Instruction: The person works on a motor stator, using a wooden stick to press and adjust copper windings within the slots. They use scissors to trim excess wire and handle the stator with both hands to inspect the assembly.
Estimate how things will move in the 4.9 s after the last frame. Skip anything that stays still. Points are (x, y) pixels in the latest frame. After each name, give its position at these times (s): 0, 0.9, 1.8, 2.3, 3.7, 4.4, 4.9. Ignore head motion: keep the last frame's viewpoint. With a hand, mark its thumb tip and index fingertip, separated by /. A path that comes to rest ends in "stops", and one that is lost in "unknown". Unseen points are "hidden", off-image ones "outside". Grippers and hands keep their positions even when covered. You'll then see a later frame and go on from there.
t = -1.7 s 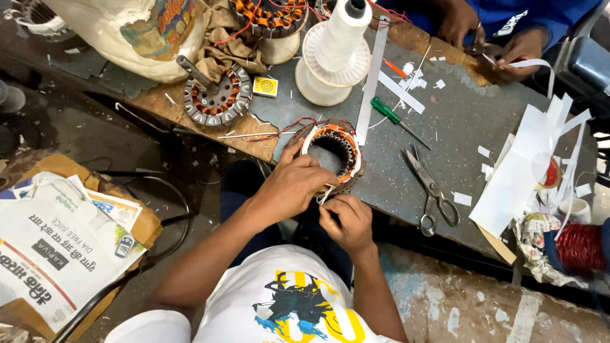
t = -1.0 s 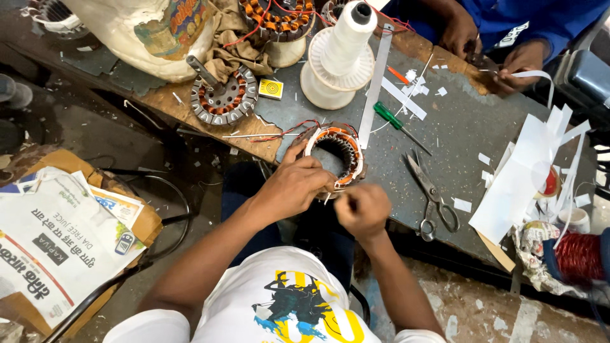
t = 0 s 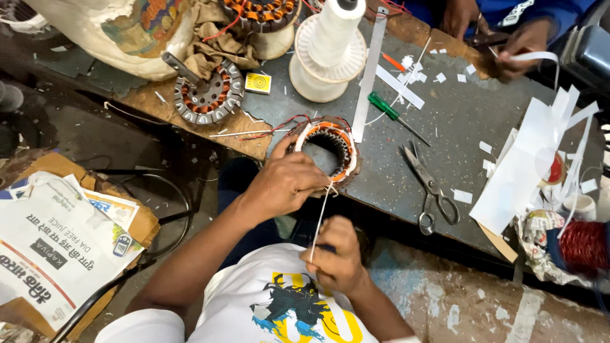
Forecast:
white binding string: (320, 221) (323, 203) (314, 188) (314, 201) (322, 193) (315, 190) (331, 187)
left hand: (311, 188)/(324, 185) (316, 197)/(318, 179) (299, 207)/(308, 203) (303, 204)/(308, 196) (300, 198)/(312, 184) (305, 189)/(315, 184) (302, 209)/(305, 200)
right hand: (302, 265)/(306, 254) (341, 238)/(331, 239) (317, 196)/(322, 193) (319, 207)/(321, 207) (321, 187)/(316, 185) (312, 189)/(321, 200) (353, 187)/(345, 188)

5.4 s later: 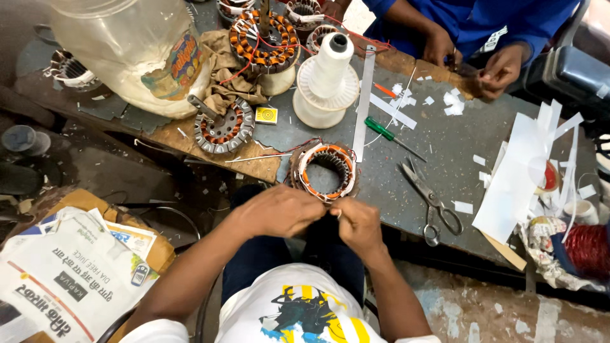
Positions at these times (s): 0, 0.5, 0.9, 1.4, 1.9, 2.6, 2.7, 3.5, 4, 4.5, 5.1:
white binding string: (335, 212) (341, 214) (321, 210) (325, 201) (326, 201) (342, 199) (343, 199) (341, 198) (329, 200) (323, 223) (315, 253)
left hand: (310, 221)/(313, 215) (319, 210)/(323, 200) (316, 210)/(322, 203) (321, 227)/(321, 198) (311, 208)/(312, 199) (319, 226)/(322, 219) (322, 223)/(320, 215) (318, 218)/(320, 210) (320, 221)/(315, 212) (320, 218)/(316, 212) (325, 218)/(319, 213)
right hand: (344, 211)/(336, 210) (354, 222)/(347, 225) (331, 209)/(331, 202) (329, 212)/(328, 203) (340, 208)/(341, 203) (371, 201)/(358, 200) (373, 205)/(358, 207) (373, 204)/(359, 204) (331, 211)/(333, 213) (327, 227)/(333, 223) (316, 273)/(325, 263)

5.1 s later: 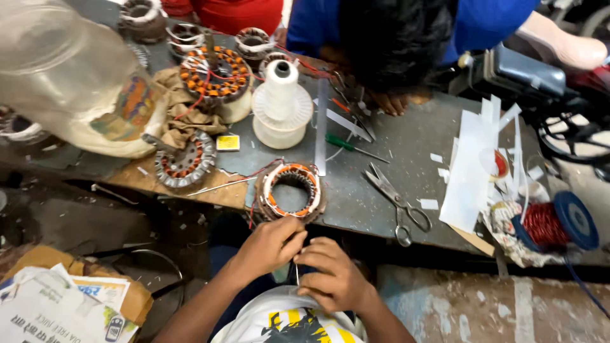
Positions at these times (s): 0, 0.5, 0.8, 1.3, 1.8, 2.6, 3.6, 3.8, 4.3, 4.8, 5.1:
white binding string: (297, 272) (290, 248) (285, 234) (278, 212) (275, 215) (271, 220) (273, 213) (273, 212) (273, 210) (268, 215) (269, 221)
large steel scissors: (397, 201) (409, 214) (393, 224) (346, 241) (343, 242) (342, 238) (294, 249) (300, 258) (284, 237) (283, 234) (286, 238)
left hand: (303, 235)/(297, 232) (287, 231)/(282, 224) (279, 221)/(281, 209) (278, 218)/(268, 207) (280, 215)/(273, 211) (285, 233)/(260, 219) (267, 220)/(264, 212) (267, 217)/(265, 208) (268, 217)/(267, 209) (270, 217)/(270, 213) (271, 221)/(272, 219)
right hand: (301, 292)/(308, 281) (409, 244)/(416, 232) (392, 246)/(401, 236) (359, 251)/(355, 266) (353, 255)/(343, 265) (348, 262)/(338, 265) (327, 273)/(298, 274) (331, 280)/(309, 281) (310, 260)/(280, 261) (307, 257)/(288, 260) (314, 265)/(294, 267)

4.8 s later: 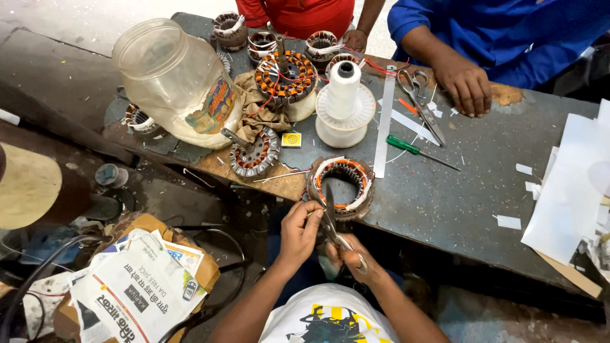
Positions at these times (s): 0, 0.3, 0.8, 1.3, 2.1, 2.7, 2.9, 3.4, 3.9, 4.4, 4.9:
white binding string: (318, 210) (319, 215) (322, 215) (244, 239) (310, 262) (348, 276) (347, 279) (340, 260) (344, 265) (355, 257) hidden
large steel scissors: (331, 229) (333, 232) (355, 240) (455, 226) (454, 215) stops
left hand: (321, 212)/(320, 208) (321, 215)/(322, 214) (316, 214)/(320, 213) (241, 238)/(245, 235) (331, 276)/(333, 270) (330, 295)/(336, 290) (323, 294)/(330, 290) (329, 259)/(332, 259) (327, 270)/(328, 268) (313, 240)/(318, 229) (341, 270)/(344, 263)
right hand: (355, 255)/(336, 255) (360, 263)/(342, 262) (368, 273)/(358, 265) (464, 254)/(476, 242) (341, 260)/(330, 261) (368, 242)/(360, 243) (369, 242)/(363, 243) (350, 255)/(348, 263) (353, 258)/(350, 266) (352, 261)/(351, 268) (349, 264)/(348, 273)

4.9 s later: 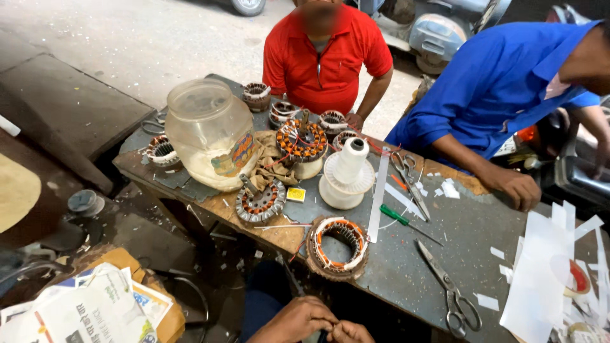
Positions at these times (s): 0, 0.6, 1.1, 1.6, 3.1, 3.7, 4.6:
white binding string: hidden hidden (335, 311) (340, 319) hidden (310, 297) (331, 309)
left hand: (330, 327)/(333, 320) (329, 319)/(332, 313) (331, 315)/(332, 312) (334, 322)/(334, 322) (325, 315)/(328, 311) (279, 271)/(281, 268) (322, 309)/(323, 305)
right hand: (332, 325)/(329, 334) (333, 319)/(331, 325) (339, 314)/(340, 308) (342, 317)/(344, 315) (333, 320)/(333, 315) (336, 324)/(338, 322) (338, 319)/(338, 310)

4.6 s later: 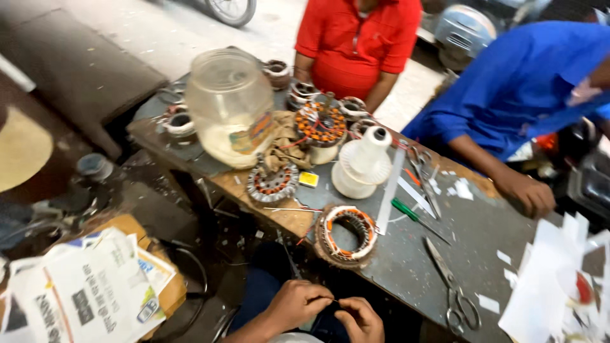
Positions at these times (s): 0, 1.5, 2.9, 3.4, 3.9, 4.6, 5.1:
white binding string: (335, 301) (358, 308) hidden hidden hidden hidden hidden
left hand: (328, 301)/(329, 297) (349, 307)/(353, 303) (337, 292)/(340, 294) (332, 290)/(336, 291) (343, 297)/(345, 300) (294, 271)/(299, 270) (354, 321)/(358, 309)
right hand: (340, 311)/(341, 303) (366, 317)/(363, 310) outside outside outside (475, 276)/(480, 272) (475, 322)/(481, 320)

